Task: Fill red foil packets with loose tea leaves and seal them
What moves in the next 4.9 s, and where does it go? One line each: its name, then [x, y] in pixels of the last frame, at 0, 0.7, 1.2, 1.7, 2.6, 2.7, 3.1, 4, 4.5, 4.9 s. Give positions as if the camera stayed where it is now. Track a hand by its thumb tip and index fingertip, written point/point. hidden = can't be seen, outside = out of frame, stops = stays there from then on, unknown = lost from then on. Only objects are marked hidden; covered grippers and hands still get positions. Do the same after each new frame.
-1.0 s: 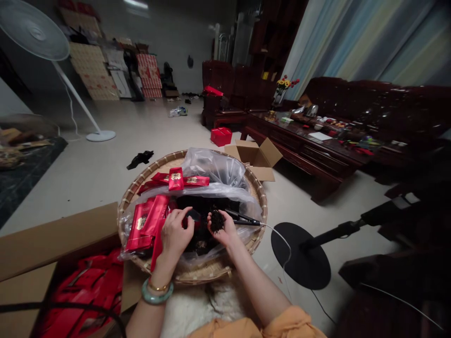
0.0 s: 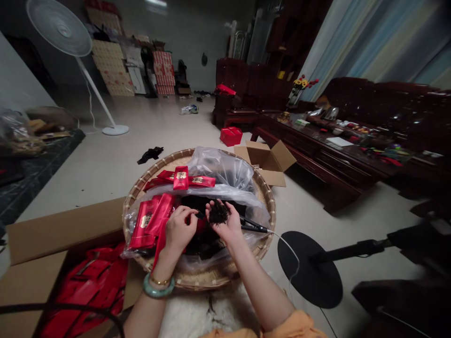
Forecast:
handful of dark tea leaves: [218, 213] [222, 206] [214, 204] [211, 206] [213, 205] [212, 205] [211, 209] hidden hidden hidden
left hand: [193, 213]/[198, 214] [199, 216]/[205, 209] [202, 215]/[198, 197] [202, 217]/[201, 199] [201, 215]/[203, 209] [200, 215]/[202, 206] [200, 215]/[208, 208] [197, 215]/[203, 207] [196, 215]/[203, 215] [197, 220]/[204, 220]
right hand: [224, 204]/[220, 201] [227, 196]/[223, 194] [220, 193]/[215, 194] [217, 193]/[210, 197] [220, 192]/[212, 197] [220, 192]/[212, 197] [218, 191]/[211, 189] [211, 193]/[201, 188] [209, 217]/[203, 213] [201, 232]/[201, 223]

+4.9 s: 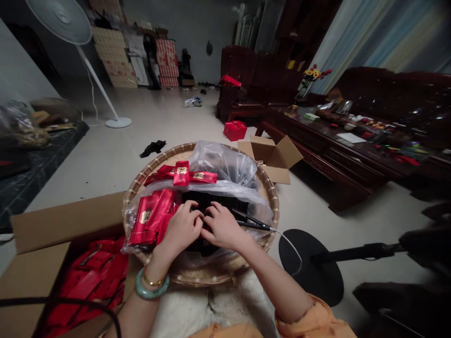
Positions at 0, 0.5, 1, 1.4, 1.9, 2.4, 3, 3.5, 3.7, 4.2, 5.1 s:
red foil packet: [203, 224] [201, 225] [201, 226] [202, 225] [207, 219] [210, 220] [211, 220] [207, 221] [206, 220] [208, 228] [211, 221]
left hand: [196, 218]/[203, 218] [194, 222]/[200, 217] [194, 226]/[198, 221] [197, 229]/[198, 223] [201, 220]/[203, 215] [202, 222]/[207, 216] [203, 221]/[207, 220] [201, 223]/[206, 211] [202, 223]/[207, 207] [205, 212]/[206, 208] [205, 218]/[210, 213]
right hand: [200, 230]/[201, 221] [205, 228]/[205, 223] [207, 230]/[206, 226] [206, 229]/[210, 225] [213, 220]/[213, 216] [217, 219]/[215, 212] [217, 214]/[211, 215] [211, 225]/[209, 222] [210, 223]/[211, 223] [211, 214]/[207, 206] [216, 214]/[211, 212]

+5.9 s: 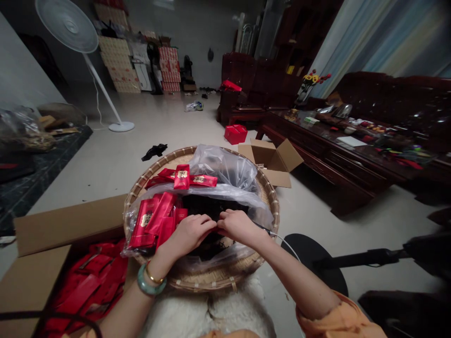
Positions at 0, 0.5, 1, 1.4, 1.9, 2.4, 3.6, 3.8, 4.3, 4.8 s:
red foil packet: [216, 228] [216, 230] [216, 224] [213, 222] [214, 227] [209, 235] [208, 241] [207, 242] [205, 238] [203, 238]
black handheld heat sealer: [265, 230] [265, 230] [265, 230] [265, 230] [265, 230] [265, 230] [216, 217] [212, 217] [212, 213] [210, 212]
left hand: [210, 230]/[215, 228] [211, 233]/[207, 231] [212, 223]/[210, 219] [211, 222]/[210, 211] [208, 215]/[209, 213] [217, 223]/[216, 216] [217, 229]/[217, 222] [215, 226]/[216, 223] [205, 207]/[210, 211] [204, 205]/[206, 212]
right hand: [218, 233]/[221, 229] [217, 233]/[223, 229] [217, 225]/[221, 221] [216, 225]/[214, 220] [217, 215]/[216, 208] [212, 213]/[215, 218] [217, 222]/[212, 215] [217, 221]/[212, 216] [214, 217]/[210, 213] [212, 216]/[209, 212]

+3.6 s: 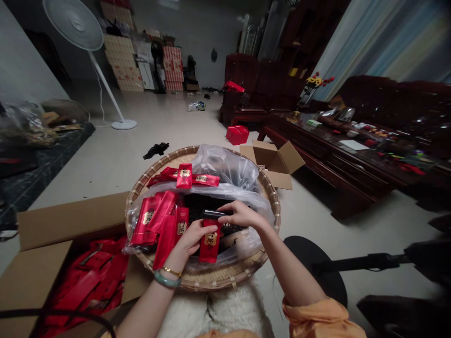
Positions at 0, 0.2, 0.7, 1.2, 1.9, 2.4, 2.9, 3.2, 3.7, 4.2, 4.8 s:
red foil packet: [210, 240] [209, 241] [207, 237] [205, 237] [206, 235] [205, 234] [201, 228] [204, 229] [205, 232] [214, 168] [209, 177]
black handheld heat sealer: [220, 216] [216, 217] [216, 213] [214, 211] [216, 210] [218, 209] [234, 213] [236, 219] [251, 225] stops
left hand: [219, 228]/[218, 222] [217, 225]/[218, 223] [208, 206]/[212, 211] [207, 204]/[209, 212] [207, 204]/[209, 211] [213, 219]/[216, 216] [206, 208]/[205, 205] [208, 206]/[205, 207] [207, 206]/[207, 209] [179, 217]/[172, 206] [187, 212]/[185, 206]
right hand: [219, 222]/[214, 215] [219, 220]/[214, 216] [216, 217]/[212, 212] [214, 215]/[211, 212] [216, 215]/[211, 212] [219, 213]/[216, 213] [233, 219]/[233, 210] [231, 219]/[232, 211] [211, 208]/[212, 212] [229, 179]/[236, 172] [212, 208]/[211, 194]

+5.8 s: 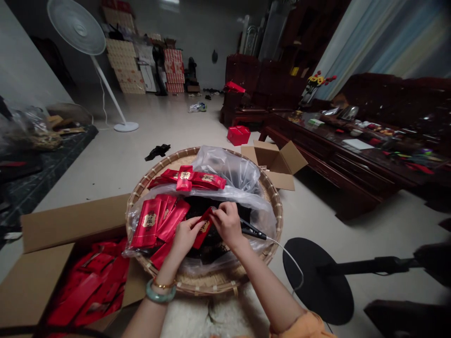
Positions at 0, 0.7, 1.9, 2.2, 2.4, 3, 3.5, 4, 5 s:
red foil packet: [202, 228] [203, 225] [208, 228] [209, 229] [211, 226] [214, 227] [205, 220] [201, 217] [195, 216]
left hand: [203, 222]/[206, 218] [195, 213]/[202, 215] [192, 214]/[198, 220] [193, 215]/[200, 220] [205, 225]/[201, 213] [205, 234]/[213, 216] [204, 227]/[203, 210] [204, 223]/[198, 207] [199, 220]/[192, 205]
right hand: [213, 213]/[210, 214] [218, 219]/[213, 217] [215, 227]/[207, 227] [220, 218]/[207, 229] [224, 212]/[211, 225] [219, 210]/[204, 224] [229, 221]/[223, 225] [206, 250]/[212, 220] [211, 238]/[206, 228]

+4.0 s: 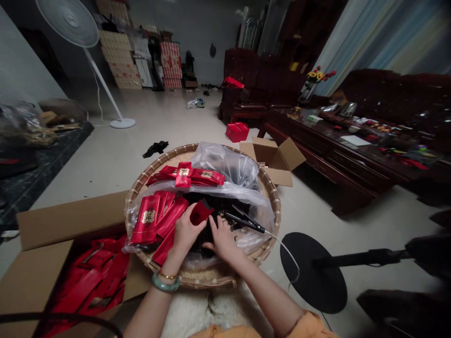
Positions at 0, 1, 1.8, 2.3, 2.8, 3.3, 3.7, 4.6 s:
red foil packet: [200, 213] [194, 212] [199, 217] [205, 219] [208, 219] [208, 219] [208, 219] [202, 219]
handful of dark tea leaves: hidden hidden [226, 216] [230, 208] [227, 202] [219, 207] [217, 208] hidden
left hand: [203, 219]/[197, 203] [199, 216]/[190, 202] [204, 220]/[197, 206] [208, 225]/[204, 209] [211, 226]/[208, 210] [211, 225]/[209, 210] [210, 226]/[207, 209] [208, 222]/[203, 210]
right hand: [206, 246]/[211, 216] [210, 234]/[205, 225] [231, 206]/[228, 207] [235, 198]/[231, 196] [235, 190]/[228, 191] [232, 190]/[223, 194] [230, 192]/[217, 196] [224, 202]/[219, 204]

